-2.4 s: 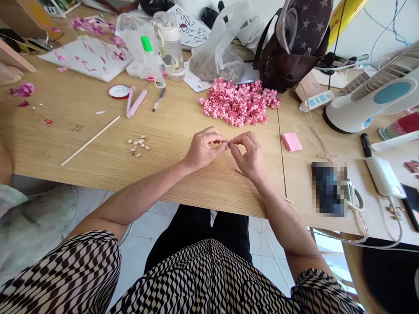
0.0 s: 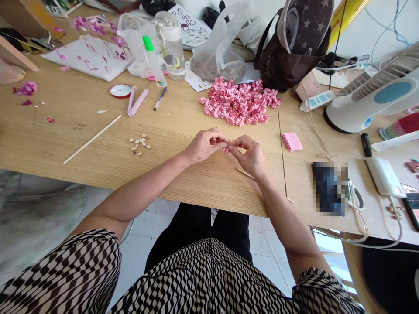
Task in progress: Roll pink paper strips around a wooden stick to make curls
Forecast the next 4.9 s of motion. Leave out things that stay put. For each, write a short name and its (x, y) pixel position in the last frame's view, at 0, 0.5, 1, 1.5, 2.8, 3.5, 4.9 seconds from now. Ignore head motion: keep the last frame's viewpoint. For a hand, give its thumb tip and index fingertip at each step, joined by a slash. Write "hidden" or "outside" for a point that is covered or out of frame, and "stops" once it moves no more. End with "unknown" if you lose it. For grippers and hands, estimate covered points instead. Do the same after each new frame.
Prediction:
small pink paper flower: (226, 148) (226, 148) (226, 147) (228, 146) (231, 142) (230, 138) (227, 142)
left hand: (229, 145)/(228, 145) (230, 146)/(229, 146) (232, 146)/(228, 145) (229, 142)/(228, 144) (233, 143)/(231, 138) (225, 129)/(227, 132) (228, 138)/(228, 139)
right hand: (228, 146)/(230, 149) (227, 145)/(230, 147) (227, 146)/(228, 147) (229, 143)/(229, 147) (234, 141)/(236, 145) (233, 140)/(234, 142) (231, 142)/(230, 144)

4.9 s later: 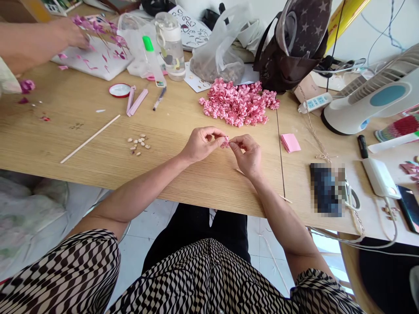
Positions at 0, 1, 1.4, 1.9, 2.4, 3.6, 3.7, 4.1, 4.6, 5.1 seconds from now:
left hand: (227, 139)/(227, 139) (227, 141)/(225, 141) (225, 138)/(223, 143) (225, 136)/(223, 143) (228, 140)/(229, 137) (230, 142)/(230, 137) (231, 141)/(230, 138) (227, 136)/(227, 130) (228, 138)/(229, 137) (229, 139)/(231, 136)

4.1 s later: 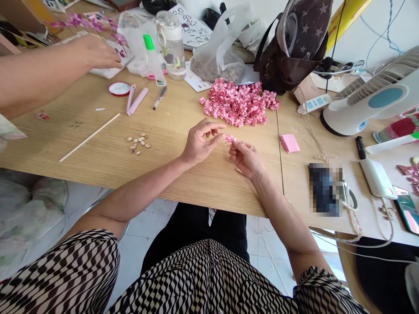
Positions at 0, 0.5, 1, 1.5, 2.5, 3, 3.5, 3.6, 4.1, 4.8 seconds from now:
left hand: (228, 136)/(227, 130) (229, 138)/(229, 136) (229, 139)/(231, 136) (228, 138)/(229, 137) (230, 143)/(229, 142) (229, 139)/(228, 135) (230, 140)/(229, 138) stops

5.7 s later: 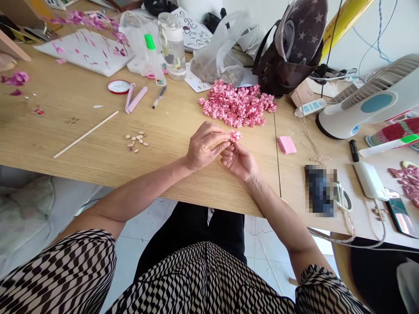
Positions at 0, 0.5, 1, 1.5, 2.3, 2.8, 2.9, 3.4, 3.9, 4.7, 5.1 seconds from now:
small pink paper flower: (235, 136) (235, 139) (237, 144) (239, 145) (240, 147) (239, 147) (239, 147) (235, 146) (233, 145) (229, 137) (229, 137)
left hand: (230, 142)/(231, 138) (234, 148)/(232, 145) (232, 145)/(233, 141) (231, 145)/(231, 142) (234, 150)/(233, 149) (233, 148)/(234, 144) (232, 148)/(234, 144) (231, 143)/(231, 143) (227, 136)/(230, 137) (227, 132)/(223, 136) (226, 132)/(224, 137)
right hand: (231, 140)/(233, 143) (231, 141)/(232, 144) (229, 143)/(234, 150) (234, 144)/(236, 149) (237, 147)/(237, 149) (233, 148)/(236, 151) (234, 149)/(236, 151) (232, 148)/(233, 152) (231, 145)/(232, 148) (234, 140)/(233, 140) (233, 141)/(231, 140)

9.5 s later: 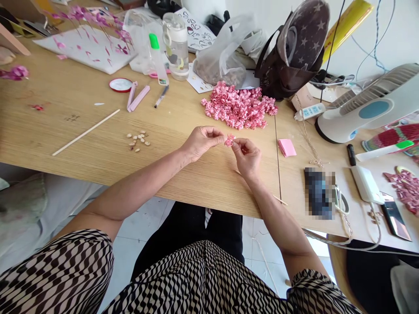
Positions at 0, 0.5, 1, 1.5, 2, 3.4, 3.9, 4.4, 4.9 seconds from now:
small pink paper flower: (229, 140) (236, 139) (233, 140) (232, 141) (235, 141) (235, 141) (237, 142) stops
left hand: (231, 138)/(224, 139) (230, 138)/(228, 137) (229, 135)/(231, 136) (229, 139)/(232, 135) (232, 143)/(238, 138) (233, 145)/(231, 142) (232, 143)/(234, 139) (230, 136)/(230, 134) (234, 145)/(232, 144)
right hand: (232, 142)/(232, 142) (236, 141)/(238, 145) (232, 141)/(234, 147) (231, 144)/(232, 146) (232, 144)/(234, 146) (232, 143)/(235, 148) (233, 143)/(235, 146) (233, 144)/(238, 150) (233, 144)/(236, 147)

